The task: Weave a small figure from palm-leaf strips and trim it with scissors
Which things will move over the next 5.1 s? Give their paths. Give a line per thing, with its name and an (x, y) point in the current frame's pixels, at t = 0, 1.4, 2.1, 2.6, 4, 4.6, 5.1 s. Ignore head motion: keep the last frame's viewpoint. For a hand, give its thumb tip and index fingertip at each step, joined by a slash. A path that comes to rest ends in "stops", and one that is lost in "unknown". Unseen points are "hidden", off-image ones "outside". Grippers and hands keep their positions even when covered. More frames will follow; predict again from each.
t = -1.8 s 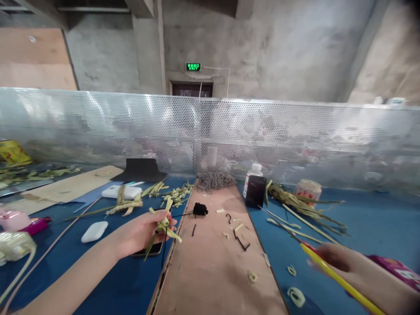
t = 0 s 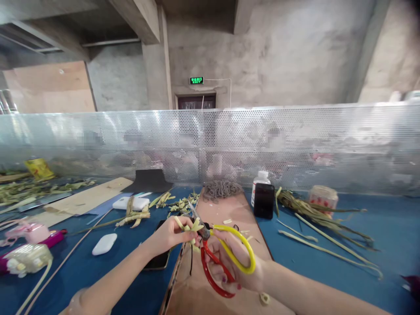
red and yellow handled scissors: (218, 249) (252, 224) (341, 266) stops
woven palm-leaf figure with black cord: (189, 228) (180, 218) (232, 225) (239, 223) (242, 246) (239, 240) (238, 237)
left hand: (196, 235)/(194, 238) (186, 214)/(185, 219) (230, 216)/(231, 219) (244, 222)/(247, 223) (246, 235)/(247, 239) (250, 238)/(245, 232) (250, 238)/(244, 232)
right hand: (213, 230)/(212, 257) (241, 212)/(244, 226) (270, 228)/(267, 239) (247, 231)/(245, 241) (252, 235)/(250, 237) (252, 231)/(248, 234) (252, 230)/(250, 236)

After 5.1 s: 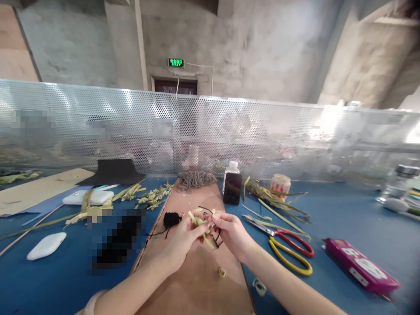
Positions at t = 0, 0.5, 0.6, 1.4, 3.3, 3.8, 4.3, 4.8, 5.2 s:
woven palm-leaf figure with black cord: (200, 226) (200, 226) (201, 227) (199, 222) (198, 220) (200, 234) (199, 231) (199, 232) (201, 234)
left hand: (211, 225)/(207, 221) (207, 222)/(209, 218) (207, 222)/(210, 221) (207, 223)/(202, 205) unknown
right hand: (213, 218)/(211, 224) (213, 217)/(211, 225) (213, 217)/(211, 226) (216, 223)/(215, 222) (206, 222)/(205, 214) (207, 233)/(200, 223) (211, 230)/(205, 236) (209, 228)/(202, 220) (211, 227)/(208, 234)

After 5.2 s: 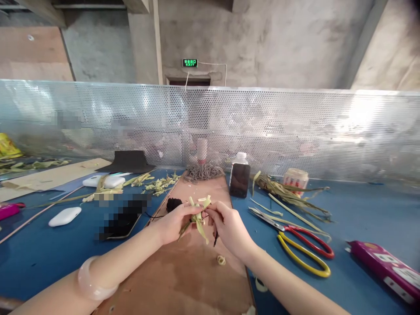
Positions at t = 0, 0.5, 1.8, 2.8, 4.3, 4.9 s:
woven palm-leaf figure with black cord: (198, 216) (199, 215) (197, 206) (200, 211) (198, 214) (198, 215)
left hand: (204, 208)/(204, 213) (204, 208)/(203, 215) (198, 204)/(200, 199) (206, 211)/(204, 208) (211, 219)/(212, 220) (209, 218)/(211, 217)
right hand: (209, 210)/(206, 217) (212, 208)/(211, 216) (201, 214)/(205, 217) (206, 221)/(203, 228) (215, 214)/(210, 219) (216, 211)/(209, 215)

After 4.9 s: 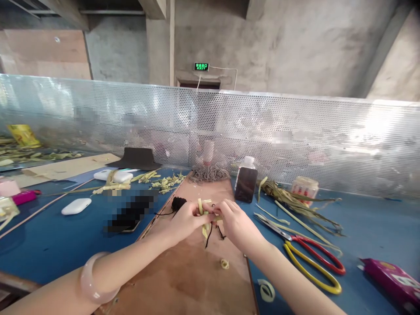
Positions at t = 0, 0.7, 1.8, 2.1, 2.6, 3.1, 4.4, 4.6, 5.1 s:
woven palm-leaf figure with black cord: (204, 215) (204, 213) (201, 210) (201, 209) (200, 208) (200, 207) (204, 218) stops
left hand: (215, 219)/(217, 218) (212, 210)/(214, 211) (208, 200)/(206, 204) (207, 199)/(203, 203) (205, 196)/(200, 201) (205, 196)/(199, 203) (215, 214)/(214, 218) (214, 213)/(214, 214) (216, 209)/(212, 212)
right hand: (222, 213)/(215, 216) (216, 210)/(216, 214) (214, 215)/(213, 222) (213, 217)/(213, 223) (213, 217)/(215, 225) (213, 218)/(215, 227) (228, 204)/(224, 208) (216, 211)/(216, 211) (218, 209)/(218, 215)

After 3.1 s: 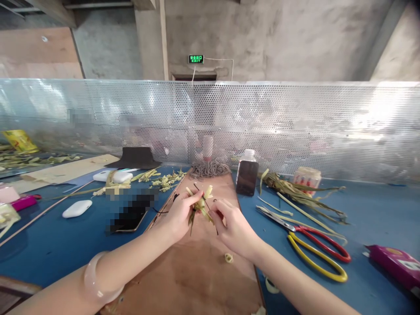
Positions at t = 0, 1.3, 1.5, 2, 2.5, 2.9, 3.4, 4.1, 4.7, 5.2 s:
woven palm-leaf figure with black cord: (200, 204) (205, 214) (205, 215) (208, 213) (210, 219) (210, 225) (215, 224) (207, 210) (208, 211) (208, 214)
left hand: (205, 192)/(199, 199) (216, 210)/(215, 214) (215, 208)/(215, 210) (216, 204)/(213, 208) (216, 207)/(214, 210) (213, 215)/(212, 214) (216, 212)/(217, 215) (206, 203)/(211, 204) (209, 203)/(212, 204) (210, 206)/(212, 208)
right hand: (214, 214)/(216, 223) (229, 198)/(224, 203) (216, 206)/(217, 207) (218, 205)/(219, 211) (220, 208)/(217, 213) (222, 212)/(218, 218) (225, 210)/(221, 218) (212, 214)/(211, 211) (215, 220)/(203, 206) (216, 216)/(205, 210)

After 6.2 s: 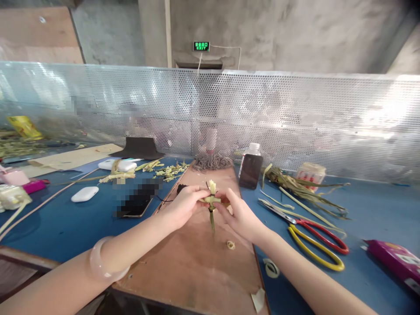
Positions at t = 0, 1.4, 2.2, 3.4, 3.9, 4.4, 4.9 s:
woven palm-leaf figure with black cord: (211, 199) (219, 201) (217, 200) (218, 204) (218, 204) (218, 206) (219, 208)
left hand: (214, 192)/(218, 192) (219, 194)/(220, 197) (212, 197)/(216, 196) (217, 198)/(220, 199) (219, 198)/(223, 198) (224, 202)/(227, 200) (221, 201)/(225, 201)
right hand: (217, 204)/(215, 200) (224, 188)/(220, 195) (219, 198)/(223, 189) (223, 195)/(220, 199) (225, 193)/(222, 196) (224, 193)/(221, 198) (220, 194)/(219, 199)

